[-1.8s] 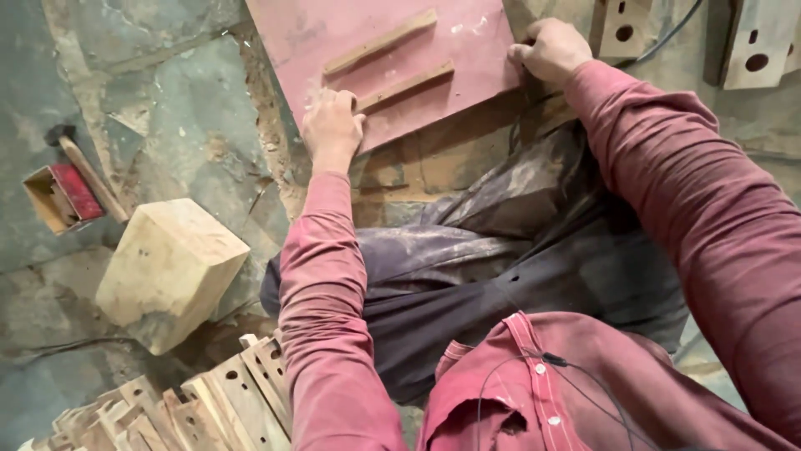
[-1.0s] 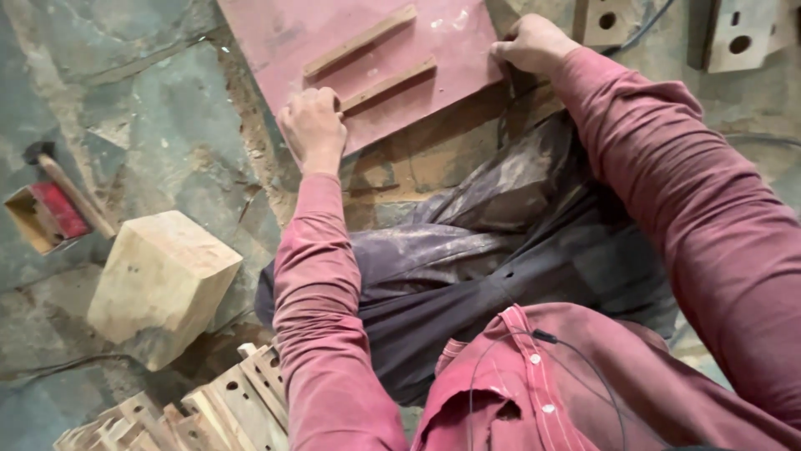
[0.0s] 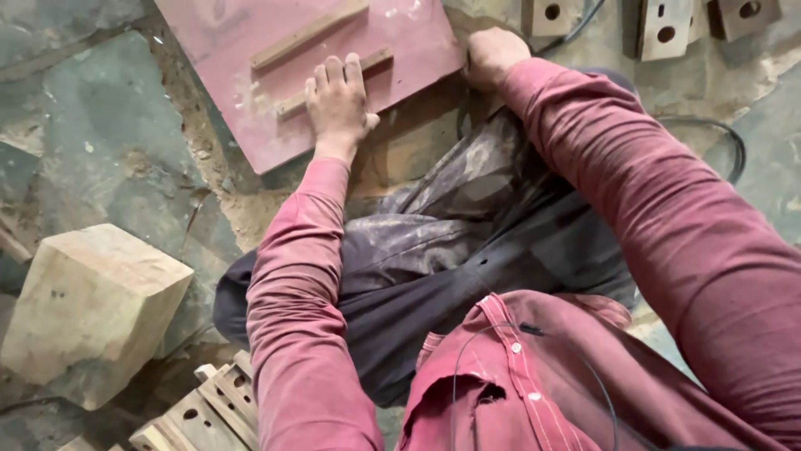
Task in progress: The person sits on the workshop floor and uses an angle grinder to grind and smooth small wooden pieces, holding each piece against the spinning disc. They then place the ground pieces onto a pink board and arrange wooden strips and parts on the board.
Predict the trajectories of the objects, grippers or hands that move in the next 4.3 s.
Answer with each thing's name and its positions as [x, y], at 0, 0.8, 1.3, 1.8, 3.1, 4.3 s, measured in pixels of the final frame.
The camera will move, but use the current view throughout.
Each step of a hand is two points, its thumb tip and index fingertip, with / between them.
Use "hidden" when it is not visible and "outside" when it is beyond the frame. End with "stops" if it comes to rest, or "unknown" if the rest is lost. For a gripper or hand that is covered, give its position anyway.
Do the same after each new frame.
small wooden piece: hidden [424, 60] [391, 50] [382, 28] [333, 42] [369, 61]
left hand: [372, 113]/[350, 54] [430, 81]/[418, 44] [379, 58]/[392, 31] [361, 49]/[362, 18] [338, 44]/[324, 19] [369, 73]/[359, 50]
right hand: [476, 73]/[480, 64] [432, 73]/[434, 49] unknown

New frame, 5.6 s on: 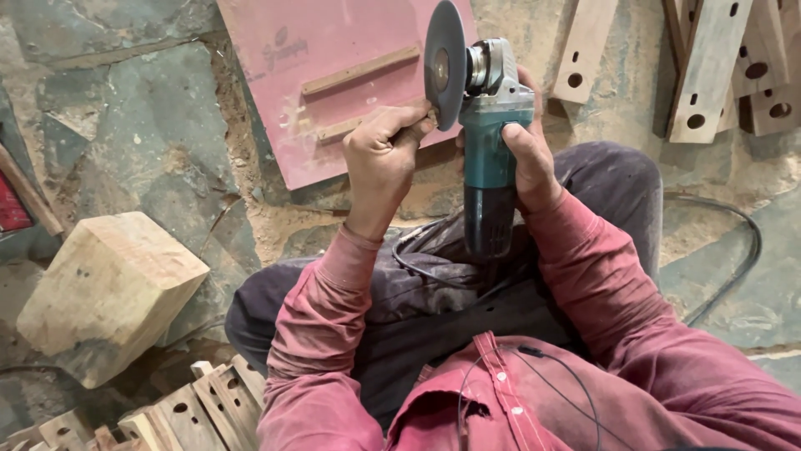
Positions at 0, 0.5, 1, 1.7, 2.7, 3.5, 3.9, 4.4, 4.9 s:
small wooden piece: [432, 113] [430, 113] [430, 110] [432, 109] [431, 109] [415, 106] [422, 106] [433, 115] [432, 115]
left hand: [429, 121]/[426, 104] [427, 122]/[425, 108] [431, 121]/[427, 104] [432, 120]/[426, 102] [432, 119]/[428, 103] [411, 112]/[415, 95] [422, 117]/[419, 97] [429, 121]/[425, 101] [431, 122]/[427, 104]
right hand: [511, 129]/[515, 59] [508, 129]/[516, 59] [506, 129]/[516, 59] [506, 128]/[517, 61] [506, 128]/[516, 60] [524, 126]/[496, 79] [518, 134]/[516, 56] [512, 136]/[511, 63] [513, 138]/[513, 62]

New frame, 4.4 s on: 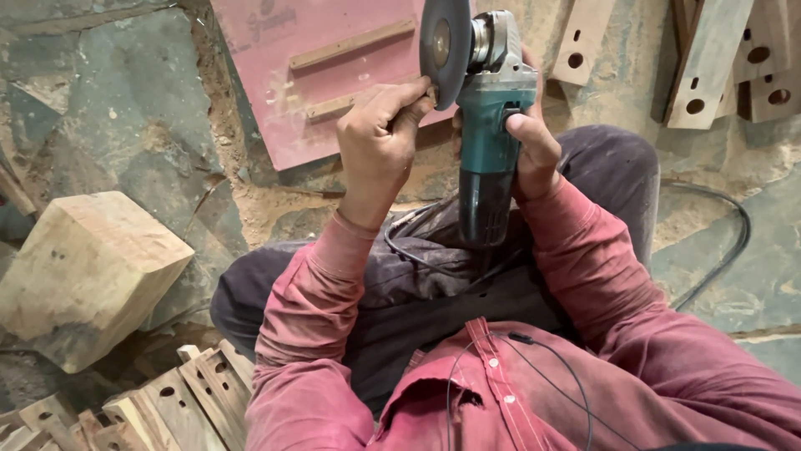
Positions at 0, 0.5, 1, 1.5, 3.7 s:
small wooden piece: [431, 94] [430, 94] [432, 94] [433, 94] [407, 98]
left hand: [427, 101]/[422, 79] [428, 101]/[425, 82] [428, 103]/[426, 85] [430, 103]/[427, 84] [391, 94]/[389, 88]
right hand: [514, 117]/[514, 38] [515, 120]/[516, 37] [514, 119]/[517, 37] [513, 120]/[516, 40] [526, 45]/[521, 32]

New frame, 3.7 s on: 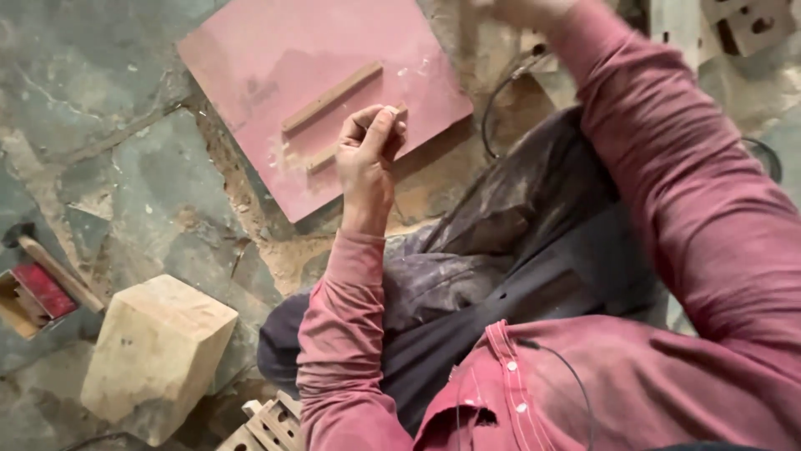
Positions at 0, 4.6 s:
right hand: [493, 32]/[485, 22] [502, 117]/[503, 107]

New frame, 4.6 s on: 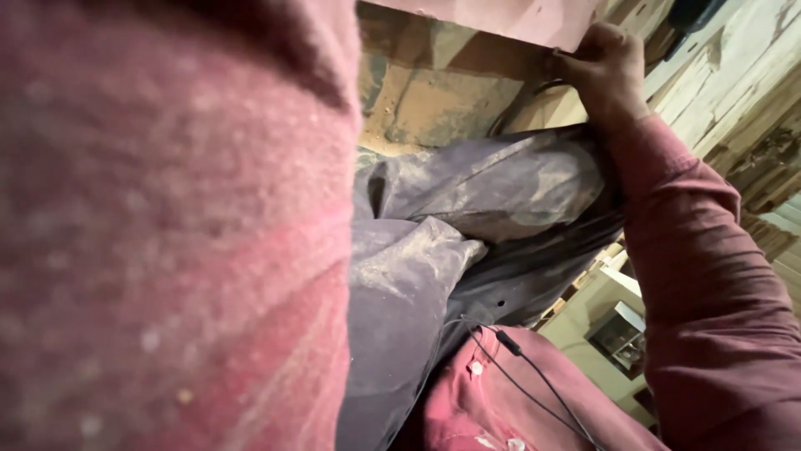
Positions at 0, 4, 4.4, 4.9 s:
right hand: [552, 57]/[560, 48] [551, 38]/[559, 28] [543, 38]/[553, 28] [531, 39]/[548, 17]

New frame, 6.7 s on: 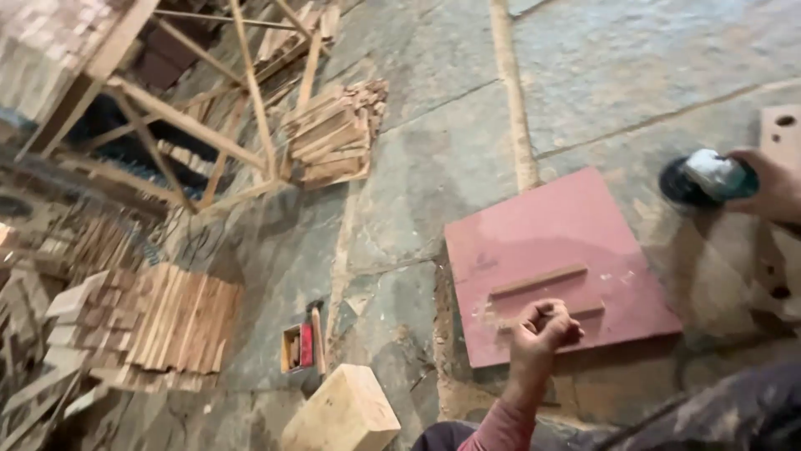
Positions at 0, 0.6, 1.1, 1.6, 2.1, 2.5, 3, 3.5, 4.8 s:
teal angle grinder: [723, 179] [699, 257] [639, 306] [630, 310] [628, 309] [618, 312] [607, 314] [605, 314] [596, 313]
small wooden piece: [561, 311] [535, 304] [571, 289] [552, 292] [558, 298] stops
left hand: [562, 314]/[563, 306] [534, 315]/[540, 291] [570, 301]/[565, 281] [551, 301]/[542, 279] [556, 306]/[552, 290] [552, 302]/[546, 289] [553, 301]/[553, 293] stops
right hand: [736, 192]/[756, 142] [746, 249]/[684, 225] [666, 299]/[621, 290] [652, 306]/[640, 263] [645, 313]/[647, 268] [637, 313]/[644, 268] [627, 313]/[636, 264] [626, 314]/[634, 265] [617, 307]/[627, 262]

